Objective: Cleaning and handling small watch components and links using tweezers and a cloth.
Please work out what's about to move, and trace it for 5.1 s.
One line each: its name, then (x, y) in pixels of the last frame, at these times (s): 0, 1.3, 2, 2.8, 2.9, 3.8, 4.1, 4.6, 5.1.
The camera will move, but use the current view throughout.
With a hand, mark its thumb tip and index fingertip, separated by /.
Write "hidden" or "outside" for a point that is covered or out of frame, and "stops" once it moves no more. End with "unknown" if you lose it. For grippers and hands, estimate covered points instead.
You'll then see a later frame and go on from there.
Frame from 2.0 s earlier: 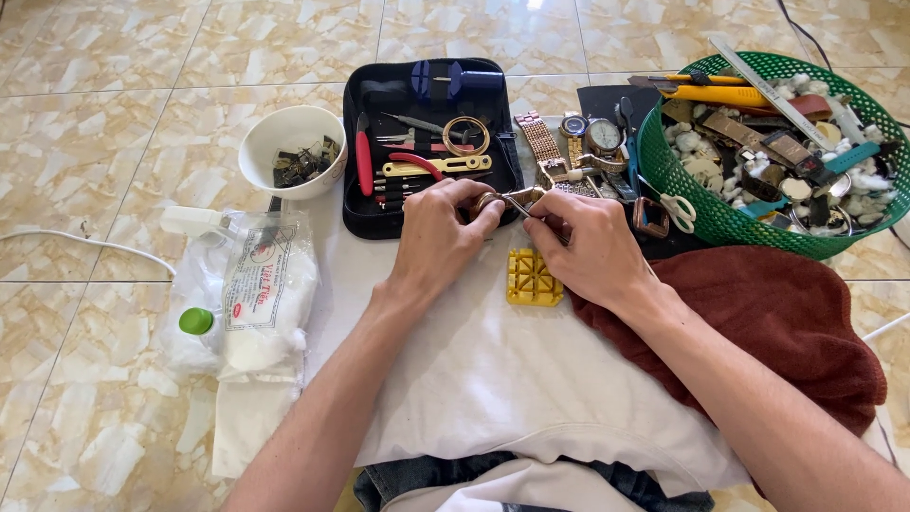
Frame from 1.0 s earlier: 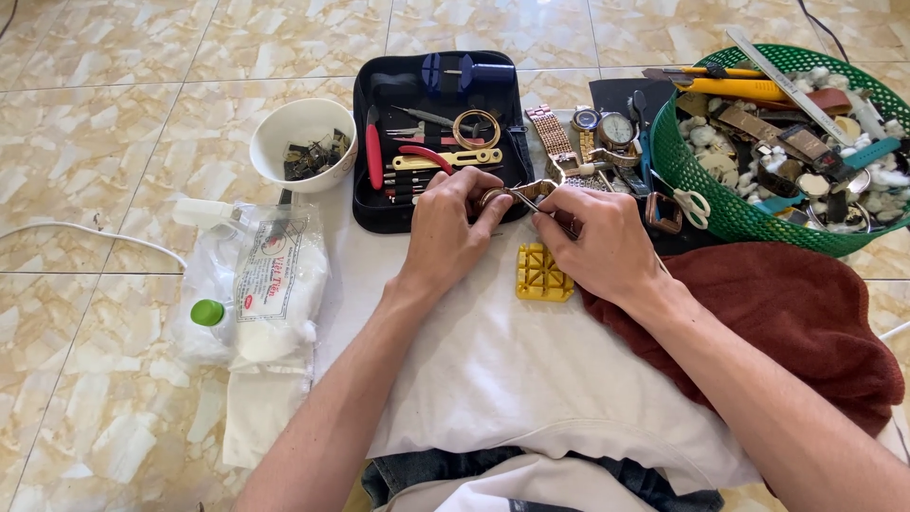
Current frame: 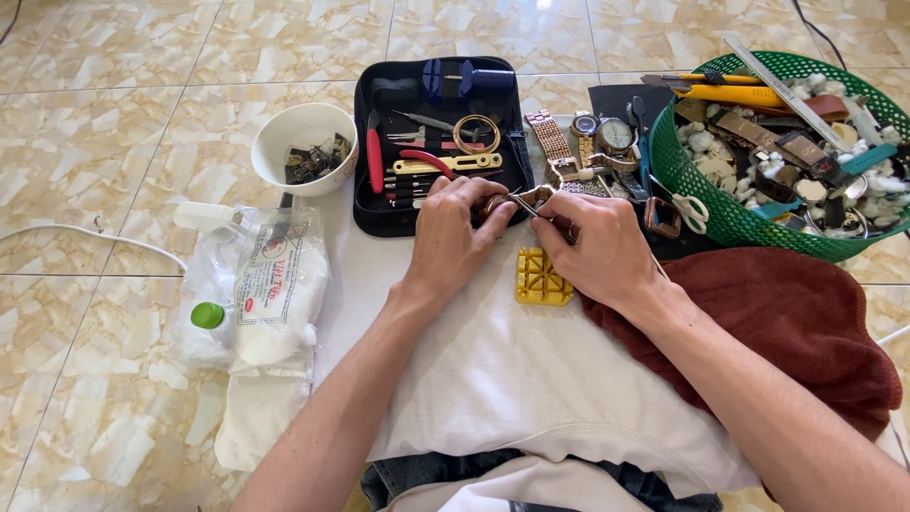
metal tweezers: (536, 213) (536, 212) (536, 213) (538, 214) (539, 213) (536, 216) (537, 217) (577, 210) (589, 207)
yellow plastic watch band holder: (543, 276) (543, 276) (543, 276) (543, 276) (543, 276) (543, 276) (543, 276) (543, 276) (547, 209)
left hand: (510, 208)/(509, 194) (510, 205)/(509, 191) (512, 207)/(511, 192) (513, 207)/(509, 192) (513, 208)/(510, 193) (509, 207)/(515, 190) (511, 207)/(515, 194) (502, 190)/(504, 178) (513, 205)/(516, 195)
right hand: (542, 218)/(541, 221) (543, 217)/(539, 219) (543, 217)/(539, 220) (545, 220)/(539, 219) (545, 219)/(540, 218) (543, 224)/(541, 223) (541, 223)/(539, 222) (550, 256)/(553, 225) (548, 241)/(547, 178)

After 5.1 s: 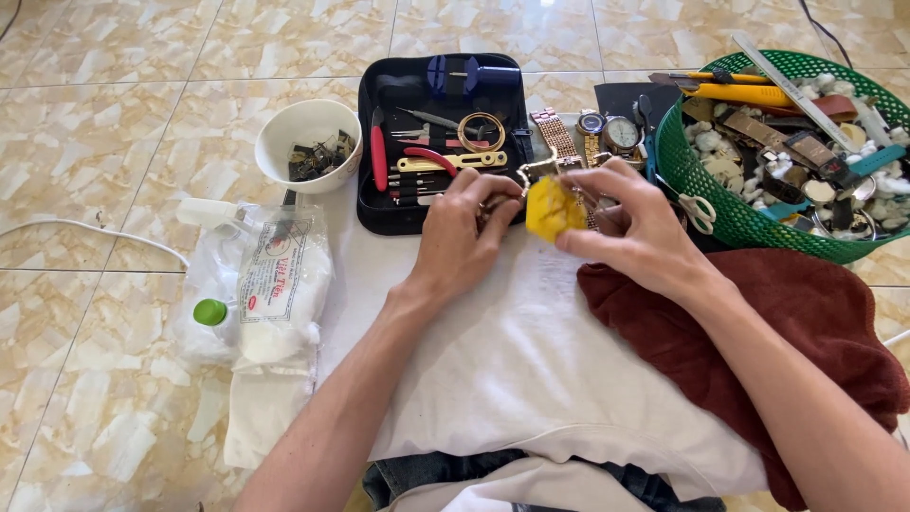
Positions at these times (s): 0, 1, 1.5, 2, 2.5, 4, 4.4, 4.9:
gold metal-band wristwatch: (500, 201) (513, 199) (517, 212) (507, 206) (505, 205) (517, 199) stops
metal tweezers: (597, 208) (567, 189) (579, 208) (555, 212) (551, 214) (550, 220) stops
yellow plastic watch band holder: (555, 209) (518, 154) stops
left hand: (520, 204)/(523, 195) (517, 199)/(522, 186) (515, 215)/(521, 192) (504, 211)/(517, 183) (505, 214)/(520, 181) (519, 209)/(517, 166) stops
right hand: (555, 241)/(555, 178) (562, 204)/(559, 177) (557, 198)/(550, 187) (552, 217)/(555, 219) (554, 220)/(550, 218) (549, 222)/(544, 219) stops

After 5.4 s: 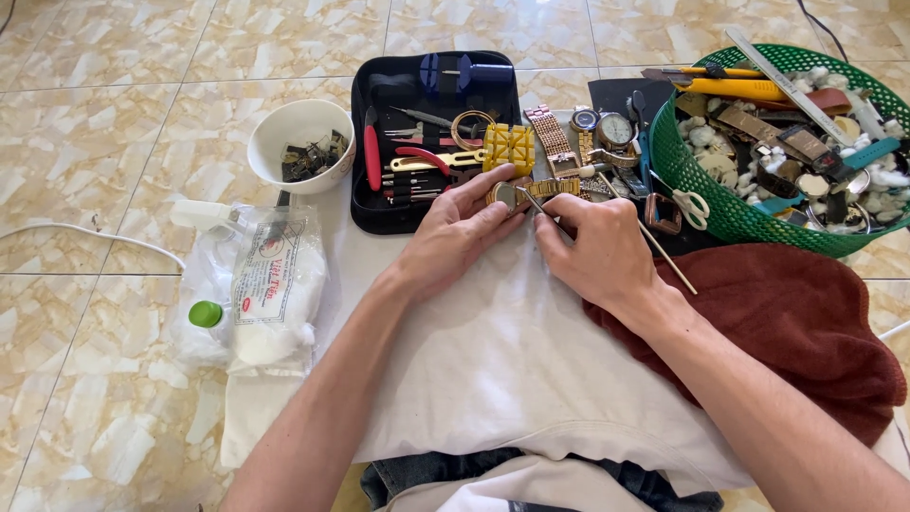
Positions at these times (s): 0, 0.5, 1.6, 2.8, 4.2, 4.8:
left hand: (505, 204)/(514, 163) (520, 224)/(525, 175) (514, 208)/(514, 176) (509, 206)/(503, 194) stops

